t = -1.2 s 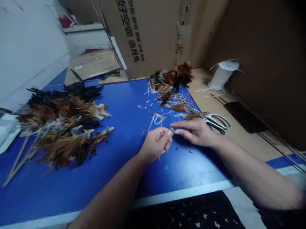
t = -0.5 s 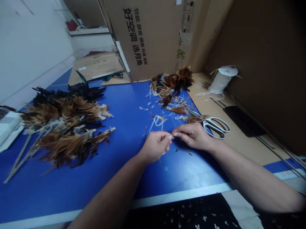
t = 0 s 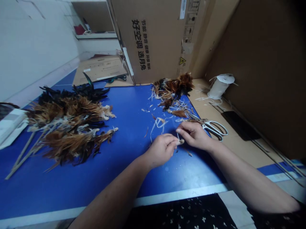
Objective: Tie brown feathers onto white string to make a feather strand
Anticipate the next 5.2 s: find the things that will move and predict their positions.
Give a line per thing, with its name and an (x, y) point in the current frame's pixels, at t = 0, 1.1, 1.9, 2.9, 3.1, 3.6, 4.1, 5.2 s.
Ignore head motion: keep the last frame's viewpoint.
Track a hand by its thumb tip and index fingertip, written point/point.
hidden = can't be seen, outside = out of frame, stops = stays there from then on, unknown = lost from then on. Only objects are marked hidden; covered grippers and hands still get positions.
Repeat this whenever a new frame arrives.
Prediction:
small brown feather bundle with white string: (180, 142) (171, 133) (170, 129) (168, 133) (170, 133) (166, 140) (170, 134) (168, 140)
left hand: (178, 141)/(177, 149) (171, 131)/(173, 133) (167, 130)/(170, 129) (158, 123)/(157, 125) (166, 128)/(166, 131) (163, 126)/(164, 126) (168, 129)/(166, 133) (162, 125)/(166, 124)
right hand: (178, 131)/(181, 136) (175, 142)/(174, 146) (171, 134)/(169, 125) (176, 127)/(175, 129) (177, 127)/(175, 130) (173, 135)/(171, 138) (177, 130)/(174, 131) (176, 137)/(172, 139)

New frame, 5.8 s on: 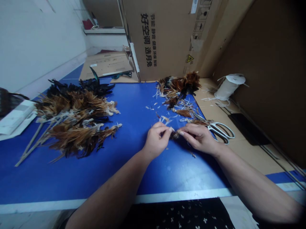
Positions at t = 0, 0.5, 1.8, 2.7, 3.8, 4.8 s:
small brown feather bundle with white string: (175, 135) (174, 136) (182, 138) (175, 154) (176, 150) (174, 147)
left hand: (171, 129)/(174, 134) (174, 131)/(174, 134) (177, 134)/(181, 135) (181, 140)/(176, 137) (180, 136)/(177, 136) (179, 138)/(174, 137)
right hand: (183, 135)/(177, 135) (180, 136)/(175, 137) (178, 132)/(180, 136) (185, 139)/(189, 143) (183, 132)/(181, 134) (179, 134)/(179, 135)

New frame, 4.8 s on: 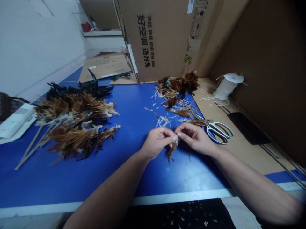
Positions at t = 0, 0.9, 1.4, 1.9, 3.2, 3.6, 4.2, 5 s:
small brown feather bundle with white string: (172, 148) (177, 136) (175, 137) (174, 133) (173, 136) (176, 145) (173, 140) (175, 144)
left hand: (177, 138)/(172, 138) (174, 134)/(177, 137) (173, 134)/(175, 138) (171, 133)/(173, 136) (173, 133)/(171, 134) (177, 135)/(173, 137) (173, 133)/(172, 129) (176, 133)/(174, 131)
right hand: (177, 134)/(177, 135) (177, 134)/(176, 134) (178, 133)/(178, 134) (180, 132)/(179, 129) (180, 137)/(182, 138) (177, 137)/(181, 136) (180, 136)/(181, 138) (181, 131)/(179, 130)

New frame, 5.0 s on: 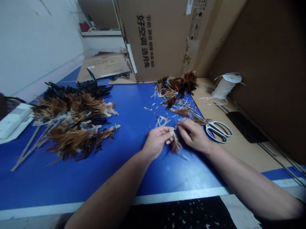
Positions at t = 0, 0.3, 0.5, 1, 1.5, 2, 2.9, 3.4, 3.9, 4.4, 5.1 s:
small brown feather bundle with white string: (175, 142) (170, 136) (168, 133) (170, 142) (171, 144) (168, 142) (163, 134) (164, 134) (163, 136) (166, 139) (154, 131)
white-handled scissors: (211, 128) (211, 128) (211, 128) (211, 128) (211, 128) (211, 127) (203, 141) (183, 144) (181, 142) (186, 144) (210, 118)
left hand: (176, 132)/(174, 130) (168, 126)/(166, 125) (166, 125)/(165, 125) (175, 130)/(173, 132) (177, 132)/(173, 133) (174, 130)/(170, 133) (165, 121)/(162, 126) (163, 121)/(162, 126) (164, 124)/(162, 126) (167, 128)/(165, 129) (157, 117)/(154, 117)
right hand: (181, 130)/(179, 128) (176, 142)/(180, 143) (178, 138)/(182, 142) (186, 123)/(186, 126) (177, 131)/(177, 134) (209, 126)/(212, 126) (199, 154)/(207, 149) (177, 152)/(187, 152) (177, 152)/(185, 152) (179, 155)/(189, 154) (204, 126)/(213, 129)

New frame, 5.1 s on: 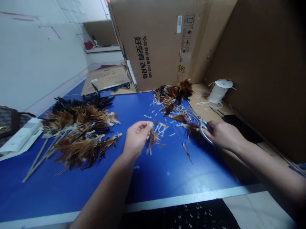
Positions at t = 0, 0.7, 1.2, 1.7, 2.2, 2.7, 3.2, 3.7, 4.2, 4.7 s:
white-handled scissors: (201, 124) (204, 121) (209, 125) stops
brown feather tuft with white string: (191, 128) (191, 128) (191, 128) (191, 128) (189, 130) (188, 130) (182, 138) (177, 140) (175, 139) (174, 142)
slim brown feather tuft with white string: (179, 118) (179, 118) (168, 123) (169, 127) (167, 130) (175, 122) stops
loose white string piece: (160, 128) (160, 128) (154, 133) (152, 131) (156, 125) (164, 130) hidden hidden hidden hidden
left hand: (155, 125)/(153, 125) (118, 134)/(119, 128) (153, 134)/(152, 134) (155, 123)/(152, 125) (159, 122)/(157, 119) (163, 122)/(163, 121) (176, 133)/(176, 131) (172, 132)/(172, 132) stops
right hand: (200, 130)/(209, 133) (202, 126)/(211, 127) (169, 124)/(169, 124) (177, 115)/(181, 119) (176, 119)/(176, 119) (186, 124)/(188, 126) (177, 131)/(179, 133) (179, 132)/(178, 135) (174, 139)/(174, 140) (176, 139)/(176, 143)

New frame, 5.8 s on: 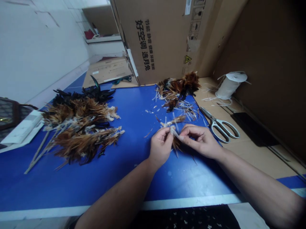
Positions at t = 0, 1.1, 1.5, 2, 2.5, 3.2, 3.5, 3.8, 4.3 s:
left hand: (175, 133)/(175, 129) (174, 132)/(173, 129) (173, 133)/(174, 130) (171, 133)/(174, 131) (174, 134)/(175, 134) (177, 138)/(181, 136) (177, 136)/(178, 137) (176, 136)/(177, 136) (179, 138)/(182, 138)
right hand: (181, 138)/(181, 141) (180, 134)/(180, 132) (180, 136)/(181, 139) (180, 135)/(183, 139) (184, 129)/(186, 130) (179, 135)/(179, 136) (180, 133)/(181, 133) (178, 134)/(180, 134) (181, 136)/(184, 138)

